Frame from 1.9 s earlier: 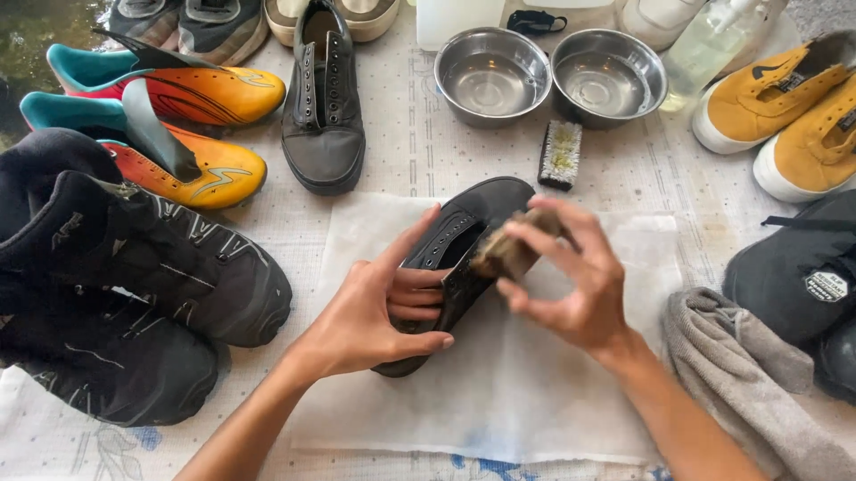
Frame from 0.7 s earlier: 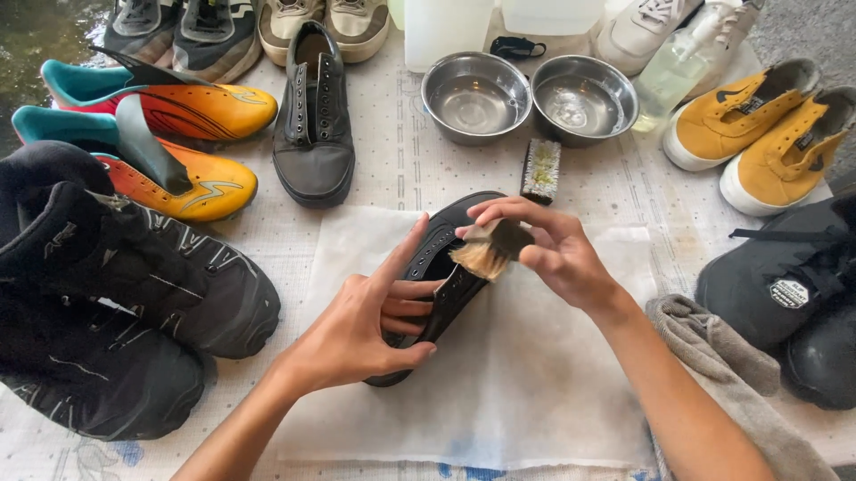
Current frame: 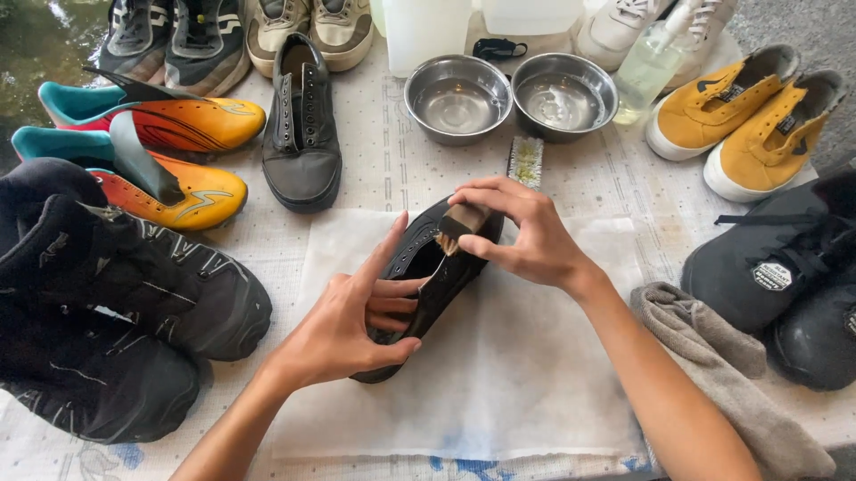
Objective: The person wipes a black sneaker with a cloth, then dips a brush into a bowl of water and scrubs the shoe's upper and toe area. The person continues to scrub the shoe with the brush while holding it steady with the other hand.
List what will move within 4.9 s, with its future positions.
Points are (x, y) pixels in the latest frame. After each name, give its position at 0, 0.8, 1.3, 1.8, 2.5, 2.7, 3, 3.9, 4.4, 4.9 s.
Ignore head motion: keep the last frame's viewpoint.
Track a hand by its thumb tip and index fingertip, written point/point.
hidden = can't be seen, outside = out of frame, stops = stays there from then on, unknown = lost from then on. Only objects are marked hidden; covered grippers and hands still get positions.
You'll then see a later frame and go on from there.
black laceless sneaker: (431, 278) (429, 276) (426, 288) (422, 294) (423, 291) (426, 286) (419, 287) (493, 303) (496, 316) (506, 307)
wooden shoe brush: (464, 228) (460, 261) (472, 264) (471, 259) (464, 275) (422, 349) (415, 353) (529, 265) (555, 294) (517, 339)
left hand: (414, 345)/(400, 215) (414, 344)/(397, 214) (415, 339)/(387, 229) (416, 336)/(390, 226) (381, 295)/(383, 227) (356, 280)/(385, 225) (329, 275)/(387, 224) (453, 235)/(477, 172) (434, 275)/(512, 217) (442, 266)/(518, 230)
right hand: (466, 238)/(452, 204) (462, 285)/(458, 235) (451, 301)/(460, 249) (459, 286)/(474, 238) (441, 317)/(447, 266) (419, 380)/(405, 337) (415, 381)/(400, 336) (502, 306)/(522, 239) (506, 334)/(532, 279) (495, 367)/(514, 321)

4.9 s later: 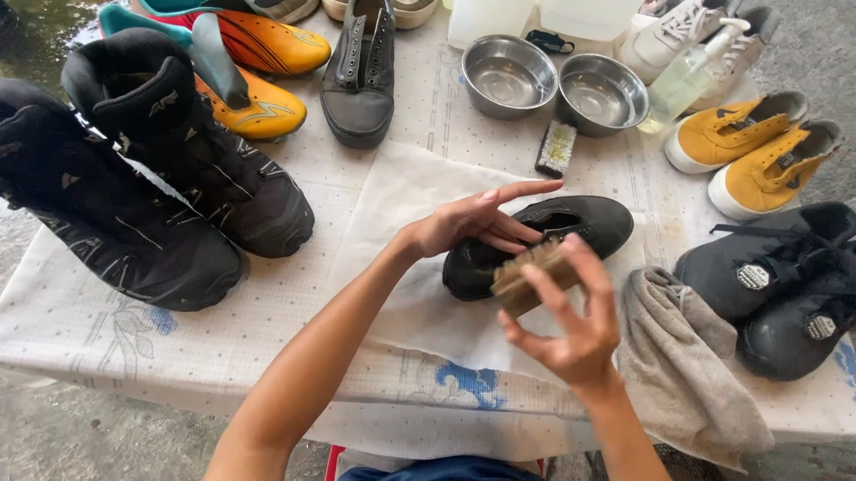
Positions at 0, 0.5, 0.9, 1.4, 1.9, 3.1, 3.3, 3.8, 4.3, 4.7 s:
black laceless sneaker: (538, 243) (539, 243) (540, 227) (532, 221) (532, 221) (534, 241) (535, 244) (536, 244) (536, 230) (551, 233)
wooden shoe brush: (538, 277) (548, 262) (520, 250) (535, 235) (489, 245) (525, 282) (495, 272) (506, 279) (533, 270) (556, 269)
left hand: (496, 192)/(557, 184) (493, 206)/(555, 179) (478, 182)/(527, 159) (458, 153)/(519, 146) (455, 153)/(516, 145) (502, 181)/(525, 163) (504, 182)/(527, 167) (498, 175)/(519, 157) (458, 146)/(479, 126) (487, 152)/(501, 127)
right hand: (512, 299)/(539, 259) (516, 290)/(545, 248) (495, 276)/(522, 233) (479, 260)/(521, 222) (454, 258)/(492, 229) (487, 287)/(513, 266) (456, 281)/(491, 260) (471, 291)/(499, 276) (490, 277)/(531, 262) (517, 288)/(566, 247)

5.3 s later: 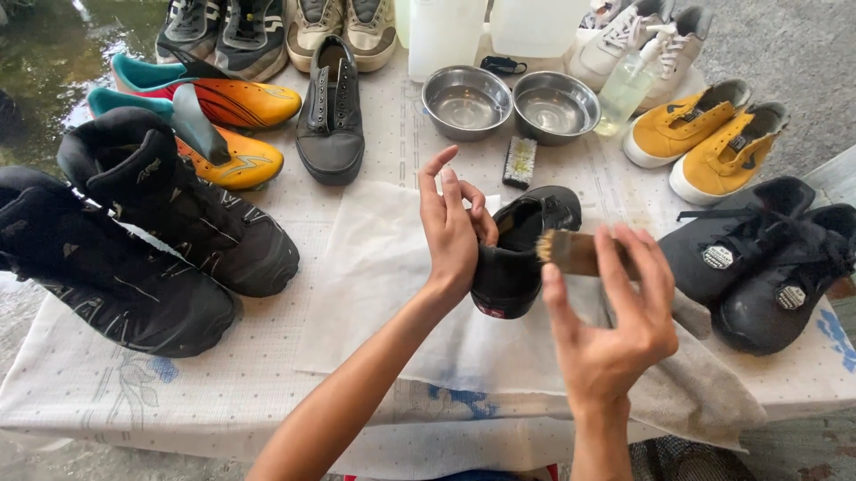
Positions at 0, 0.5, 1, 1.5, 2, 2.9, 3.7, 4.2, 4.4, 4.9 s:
black laceless sneaker: (524, 249) (537, 237) (530, 249) (501, 244) (480, 242) (487, 256) (495, 263) stops
wooden shoe brush: (586, 254) (542, 258) (597, 248) (540, 243) (522, 209) (536, 244) (549, 263) (518, 260) (537, 251) (540, 262)
left hand: (449, 173)/(460, 154) (460, 175)/(470, 150) (454, 173)/(467, 149) (417, 173)/(434, 154) (395, 173)/(418, 159) (433, 194)/(469, 190) (480, 228)/(491, 196) (457, 313)/(489, 201) stops
right hand: (541, 273)/(591, 237) (506, 276)/(539, 238) (567, 259)/(600, 225) (513, 270)/(542, 231) (501, 234)/(518, 202) (506, 262)/(533, 227) (520, 275)/(552, 251) (492, 274)/(520, 241) (511, 264)/(539, 234) (513, 288)/(541, 254)

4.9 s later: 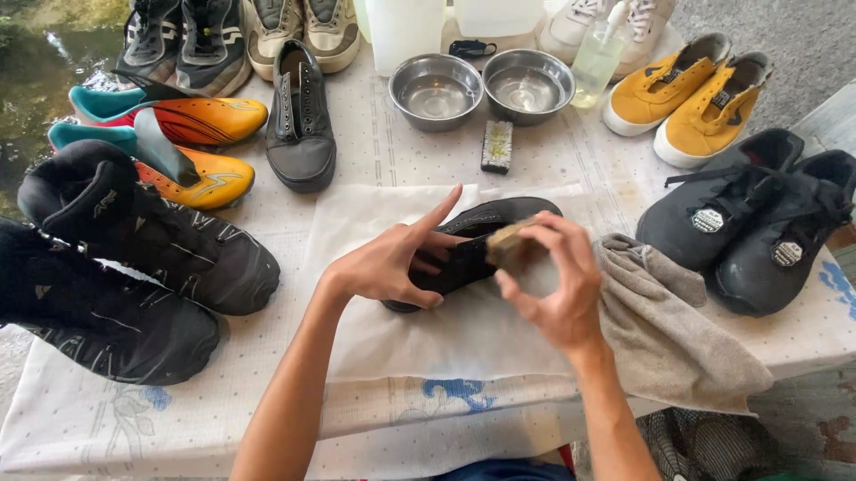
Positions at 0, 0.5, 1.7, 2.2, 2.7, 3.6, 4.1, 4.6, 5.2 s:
wooden shoe brush: (519, 243) (548, 220) (536, 211) (500, 224) (494, 247) (489, 251) (486, 250) (468, 282) (494, 235)
left hand: (439, 306)/(458, 186) (447, 303)/(461, 189) (447, 305)/(460, 191) (445, 304)/(457, 192) (445, 257)/(456, 189) (435, 221)/(454, 185) (428, 231)/(459, 186) (420, 234)/(457, 185) (415, 233)/(455, 185)
right hand: (495, 273)/(519, 235) (530, 244)/(547, 210) (534, 220)/(532, 189) (509, 224)/(507, 197) (488, 269)/(505, 224) (458, 277)/(486, 242) (464, 283)/(478, 249) (463, 305)/(460, 281) (473, 258)/(494, 214)

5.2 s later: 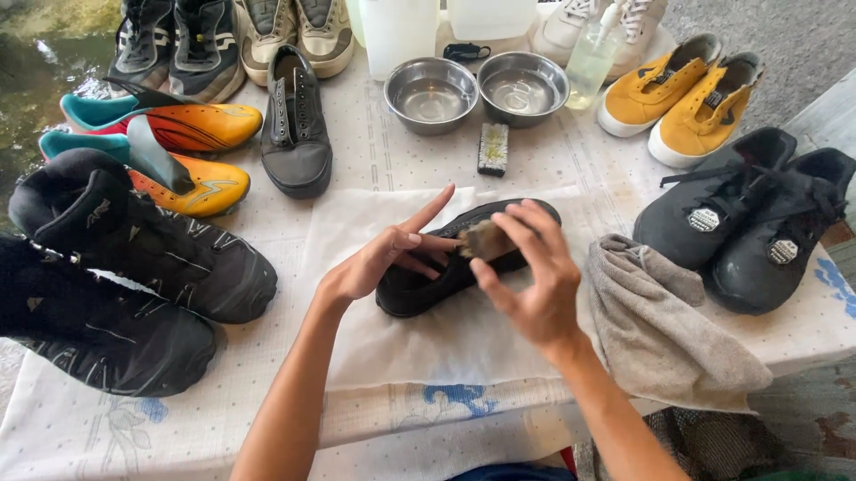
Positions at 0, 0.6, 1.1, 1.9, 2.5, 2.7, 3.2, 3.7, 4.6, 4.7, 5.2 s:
wooden shoe brush: (492, 239) (523, 233) (500, 245) (529, 229) (530, 227) (464, 266) (470, 265) (452, 278) (430, 298) (487, 252) (533, 232)
left hand: (413, 238)/(452, 190) (413, 239)/(453, 189) (421, 254)/(458, 185) (416, 259)/(457, 187) (417, 256)/(459, 186) (418, 257)/(456, 185) (431, 296)/(457, 192) (422, 286)/(456, 189) (413, 254)/(456, 183) stops
right hand: (471, 262)/(492, 218) (500, 248)/(525, 215) (482, 267)/(504, 226) (504, 247)/(532, 212) (503, 243)/(528, 208) (460, 292)/(473, 238) (457, 293)/(482, 250) (436, 304)/(468, 264) (420, 321)/(450, 273) (463, 281)/(497, 245) (505, 250)/(536, 218)

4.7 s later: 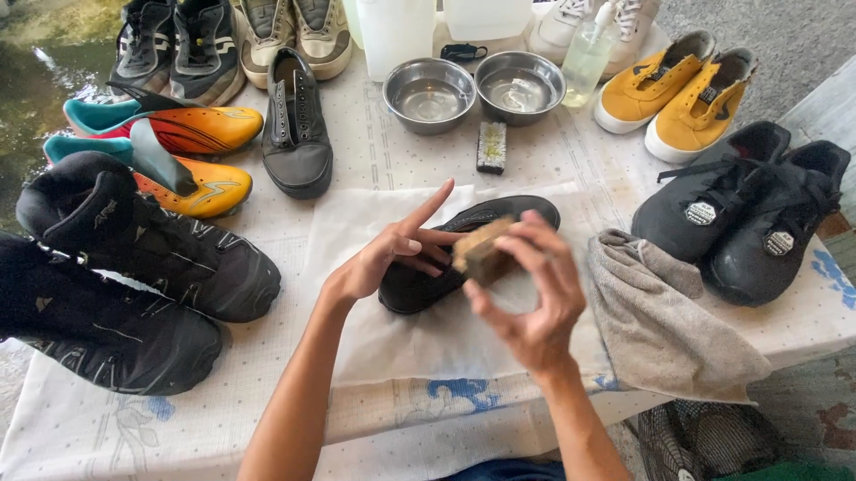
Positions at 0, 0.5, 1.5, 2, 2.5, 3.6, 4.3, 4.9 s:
wooden shoe brush: (488, 251) (533, 231) (485, 257) (431, 318) (467, 298) (453, 309) (454, 299) (481, 261)
right hand: (465, 281)/(499, 244) (506, 250)/(536, 217) (457, 288)/(489, 254) (417, 351)/(434, 317) (443, 330)/(468, 303) (437, 340)/(461, 316) (443, 334)/(459, 291) (468, 282)/(498, 244)

